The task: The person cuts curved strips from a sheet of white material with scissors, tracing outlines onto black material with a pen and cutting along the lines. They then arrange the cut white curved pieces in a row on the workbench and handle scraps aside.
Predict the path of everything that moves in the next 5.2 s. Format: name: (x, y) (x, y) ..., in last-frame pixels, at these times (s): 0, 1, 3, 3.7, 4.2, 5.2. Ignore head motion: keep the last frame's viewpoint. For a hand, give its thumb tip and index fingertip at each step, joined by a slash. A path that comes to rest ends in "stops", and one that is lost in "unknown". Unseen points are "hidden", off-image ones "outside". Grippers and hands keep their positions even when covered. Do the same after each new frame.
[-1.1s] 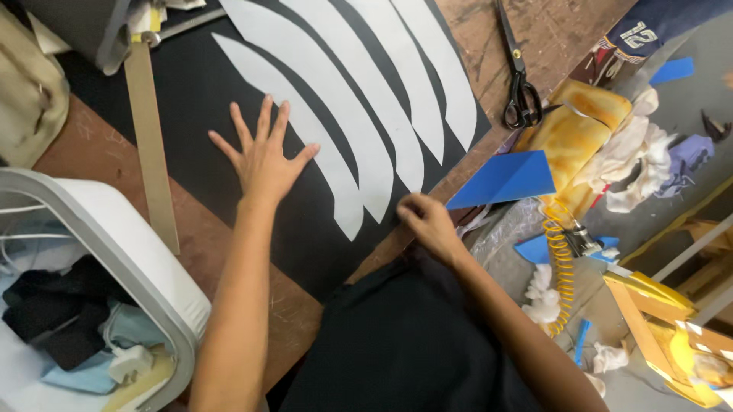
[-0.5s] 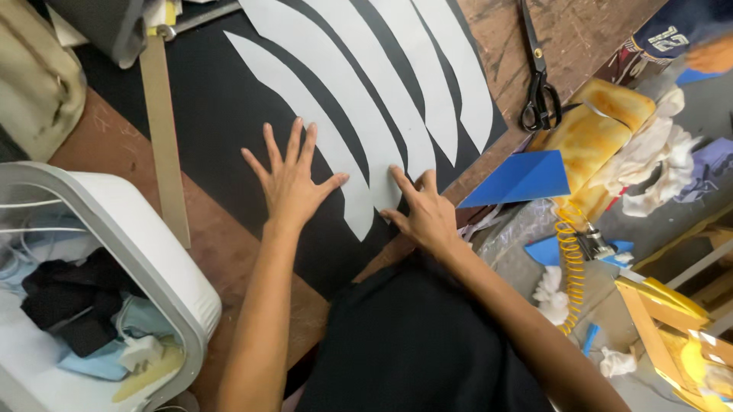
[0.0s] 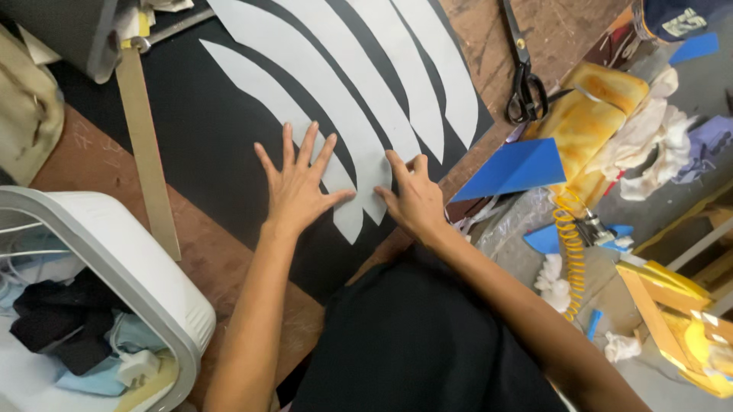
curved white strip: hidden hidden hidden (365, 251) (290, 203) (261, 156)
left hand: (354, 196)/(330, 136) (336, 130)/(308, 78) (217, 135)/(193, 123) (284, 252)/(280, 211) (157, 81)/(153, 59) (323, 236)/(292, 209)
right hand: (374, 192)/(388, 153) (377, 169)/(385, 142) outside (355, 234)/(358, 230) (312, 238)/(324, 238) (306, 196)/(294, 169)

